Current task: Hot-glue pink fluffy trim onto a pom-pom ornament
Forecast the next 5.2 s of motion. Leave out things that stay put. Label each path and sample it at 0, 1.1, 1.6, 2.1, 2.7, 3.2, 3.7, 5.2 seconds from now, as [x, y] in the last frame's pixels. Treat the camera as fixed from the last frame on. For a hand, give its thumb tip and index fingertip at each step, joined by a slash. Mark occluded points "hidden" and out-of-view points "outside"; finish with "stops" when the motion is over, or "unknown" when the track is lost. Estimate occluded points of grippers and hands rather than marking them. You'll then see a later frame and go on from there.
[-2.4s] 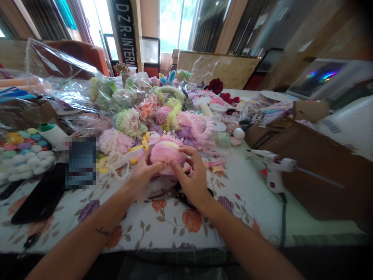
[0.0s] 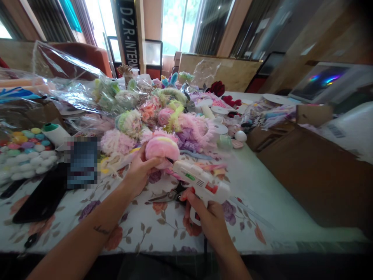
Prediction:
pink fluffy pom-pom ornament: [162, 150] [162, 150] [161, 150] [160, 149] [158, 147] [159, 150] [163, 153] [170, 160]
white hot glue gun: [201, 184] [201, 184] [200, 184] [200, 184] [201, 185] [302, 178] [278, 171] [278, 171]
left hand: [165, 157]/[159, 143] [164, 158]/[158, 141] [164, 157]/[157, 141] [163, 155]/[157, 140] [159, 153]/[154, 142] [163, 157]/[156, 140] [165, 158]/[158, 142] [170, 163]/[164, 146]
right hand: [185, 189]/[183, 199] [185, 189]/[184, 202] [184, 190]/[184, 202] [182, 190]/[183, 199] [186, 191]/[181, 194] [280, 179]/[284, 190] [271, 188]/[288, 200] [176, 162]/[179, 151]

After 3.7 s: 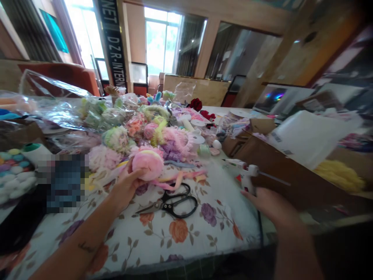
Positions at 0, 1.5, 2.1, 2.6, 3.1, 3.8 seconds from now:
pink fluffy pom-pom ornament: [147, 164] [155, 170] stops
left hand: [149, 169]/[143, 154] [154, 172]/[149, 157] [151, 176]/[147, 160] unknown
right hand: [241, 187]/[254, 195] [159, 171]/[161, 161] [157, 175]/[158, 165] [159, 171]/[162, 162] [158, 173]/[159, 163] [157, 174]/[158, 163]

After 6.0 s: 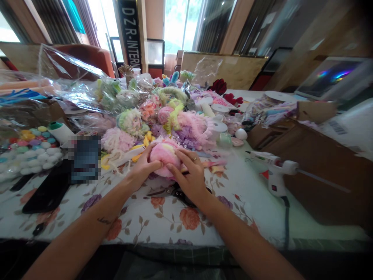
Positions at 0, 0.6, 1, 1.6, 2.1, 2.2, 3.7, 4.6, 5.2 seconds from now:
pink fluffy pom-pom ornament: [164, 158] [168, 157] [165, 157] [168, 157] [167, 155] [167, 155] [151, 145] [150, 142] [159, 147]
left hand: [162, 162]/[158, 142] [161, 151]/[167, 142] [163, 163]/[159, 141] [159, 151]/[167, 143] [170, 166]/[159, 139] [170, 167]/[160, 138] [171, 159]/[134, 135] [163, 154]/[135, 134] [155, 147]/[155, 136]
right hand: [169, 163]/[171, 152] [175, 158]/[176, 148] [170, 162]/[171, 150] [175, 159]/[176, 147] [178, 158]/[175, 146] [183, 157]/[178, 143] [172, 159]/[169, 168] [170, 158]/[176, 163] [179, 180]/[171, 168]

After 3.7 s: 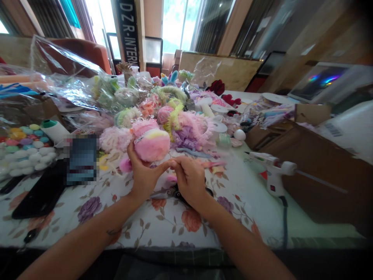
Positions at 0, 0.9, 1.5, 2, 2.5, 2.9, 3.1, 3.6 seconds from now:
pink fluffy pom-pom ornament: [152, 145] [151, 142] [160, 147] [169, 159] [172, 162] [175, 164] [174, 162] [171, 163]
left hand: [174, 160]/[134, 135] [165, 154]/[135, 134] [157, 148]/[156, 136] [173, 169]/[168, 144] [177, 169]/[171, 146] [170, 160]/[171, 146] [182, 181]/[172, 145] [176, 168]/[168, 147]
right hand: [174, 160]/[171, 169] [173, 159]/[178, 164] [184, 183]/[175, 170] [165, 174]/[175, 143] [169, 173]/[180, 146] [170, 175]/[186, 147] [171, 176]/[187, 146] [171, 173]/[179, 148]

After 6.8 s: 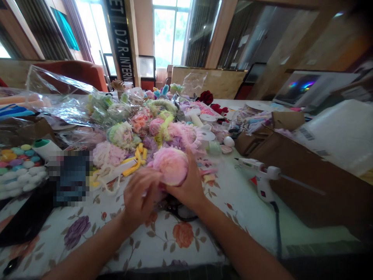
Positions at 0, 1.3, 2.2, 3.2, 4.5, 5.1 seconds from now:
pink fluffy pom-pom ornament: [171, 166] [163, 179] [159, 180] [170, 166] [171, 187] [168, 170]
left hand: [159, 185]/[166, 175] [155, 180]/[157, 160] [136, 174]/[145, 178] [135, 170]/[129, 176] [152, 161]/[172, 176] [148, 161]/[157, 161]
right hand: [164, 177]/[188, 146] [160, 191]/[170, 162] [157, 195]/[167, 164] [164, 178]/[183, 149] [173, 195]/[177, 192] [166, 185]/[185, 153]

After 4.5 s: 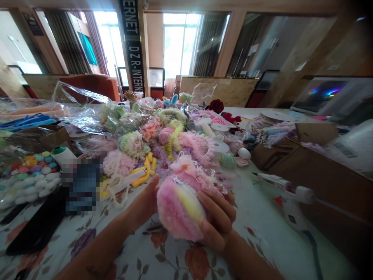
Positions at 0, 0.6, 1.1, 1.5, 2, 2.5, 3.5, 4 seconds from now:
pink fluffy pom-pom ornament: [182, 206] [178, 185] [184, 199] [178, 192] [184, 180] [185, 199] [188, 203] [183, 185]
left hand: [162, 175]/[183, 192] [157, 174]/[167, 174] [157, 180]/[163, 182] [161, 192]/[159, 175] [180, 230]/[184, 228] [161, 196]/[164, 182] unknown
right hand: [185, 215]/[190, 212] [176, 201]/[198, 168] [174, 212]/[200, 178] [174, 208]/[190, 173] [177, 195]/[195, 165] [172, 217]/[196, 176] [175, 220]/[204, 181] [176, 200]/[196, 167]

